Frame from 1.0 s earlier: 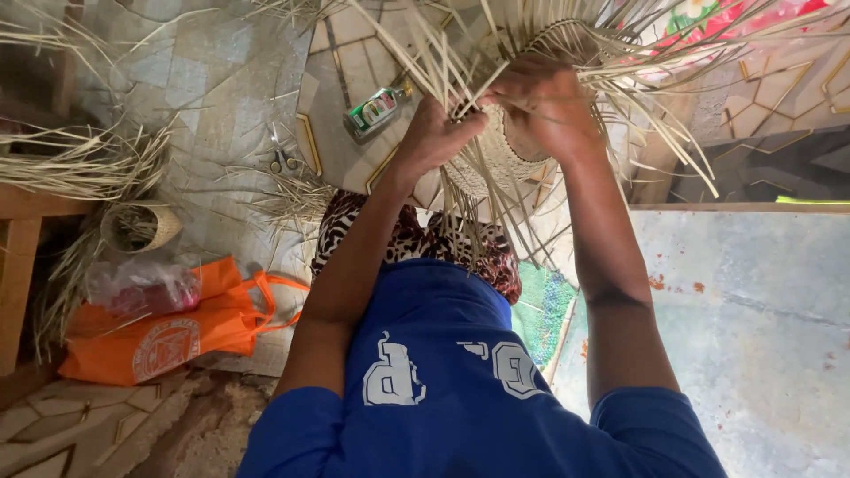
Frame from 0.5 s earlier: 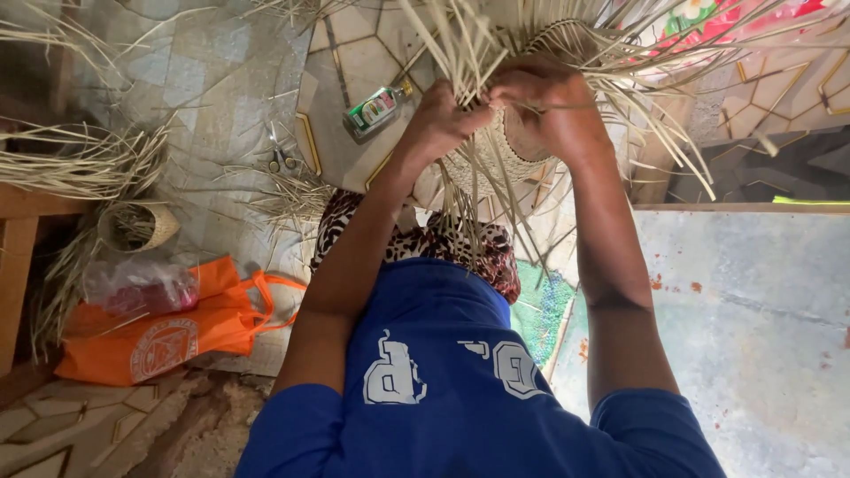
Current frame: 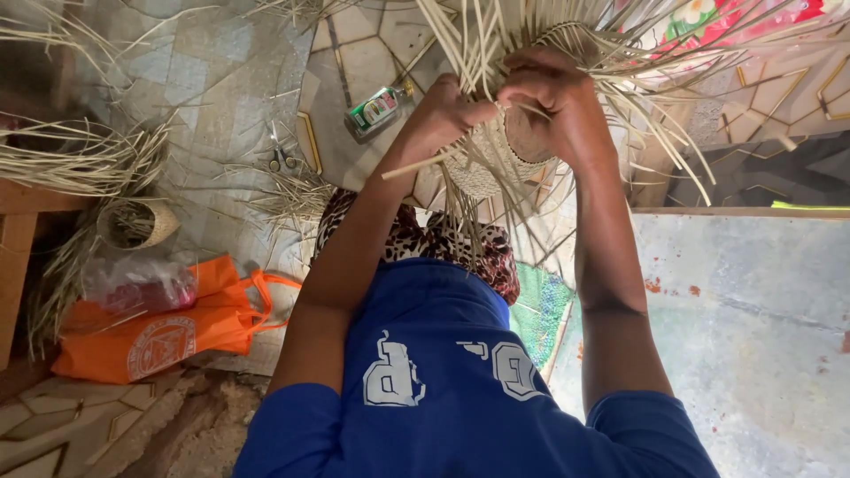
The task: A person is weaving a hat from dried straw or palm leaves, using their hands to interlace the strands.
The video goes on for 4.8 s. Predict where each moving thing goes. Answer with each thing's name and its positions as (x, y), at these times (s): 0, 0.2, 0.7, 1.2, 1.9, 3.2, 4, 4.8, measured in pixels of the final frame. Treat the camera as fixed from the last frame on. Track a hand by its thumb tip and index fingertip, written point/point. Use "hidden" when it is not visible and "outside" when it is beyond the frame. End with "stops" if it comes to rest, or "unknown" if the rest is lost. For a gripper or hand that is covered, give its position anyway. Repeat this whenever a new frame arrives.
partly woven straw hat on a wooden form: (515, 135) (516, 136) (515, 129) (516, 130) (523, 131) (529, 124) stops
left hand: (498, 109)/(471, 107) (500, 100)/(486, 101) (488, 102)/(481, 104) (484, 102)/(462, 103) (499, 102)/(464, 96) (465, 123)/(470, 95) (345, 21)/outside (361, 38)/(358, 41)
right hand: (505, 97)/(501, 96) (500, 87)/(499, 83) (500, 78)/(508, 74) (499, 96)/(511, 95) (534, 108)/(536, 104) (441, 210)/(436, 215) (413, 199)/(421, 200) (411, 198)/(417, 196)

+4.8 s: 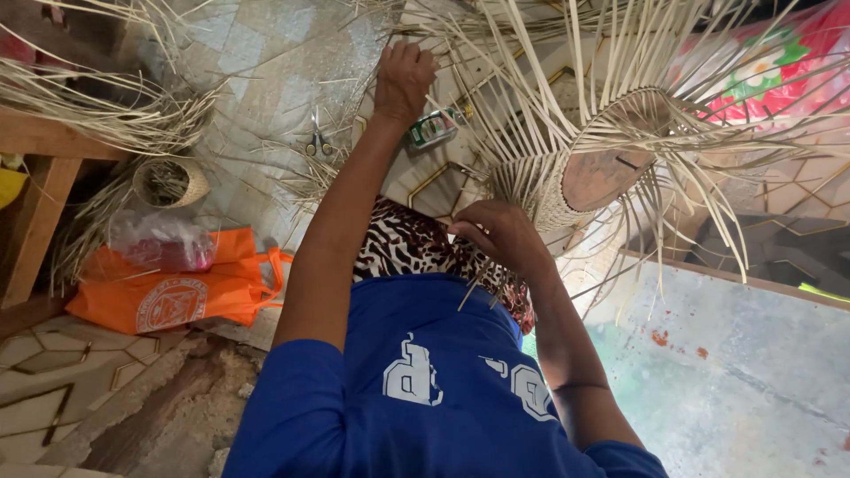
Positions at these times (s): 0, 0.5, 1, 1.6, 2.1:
single long straw strand: hidden (427, 92) (425, 115) (460, 206) (636, 228)
left hand: (429, 65)/(426, 67) (416, 91)/(432, 88) (424, 124)/(421, 128) (458, 207)/(465, 202) (427, 168)/(435, 164)
right hand: (454, 230)/(459, 228) (454, 227)/(458, 226) (455, 223)/(459, 219) (470, 211)/(473, 204) (843, 298)/outside

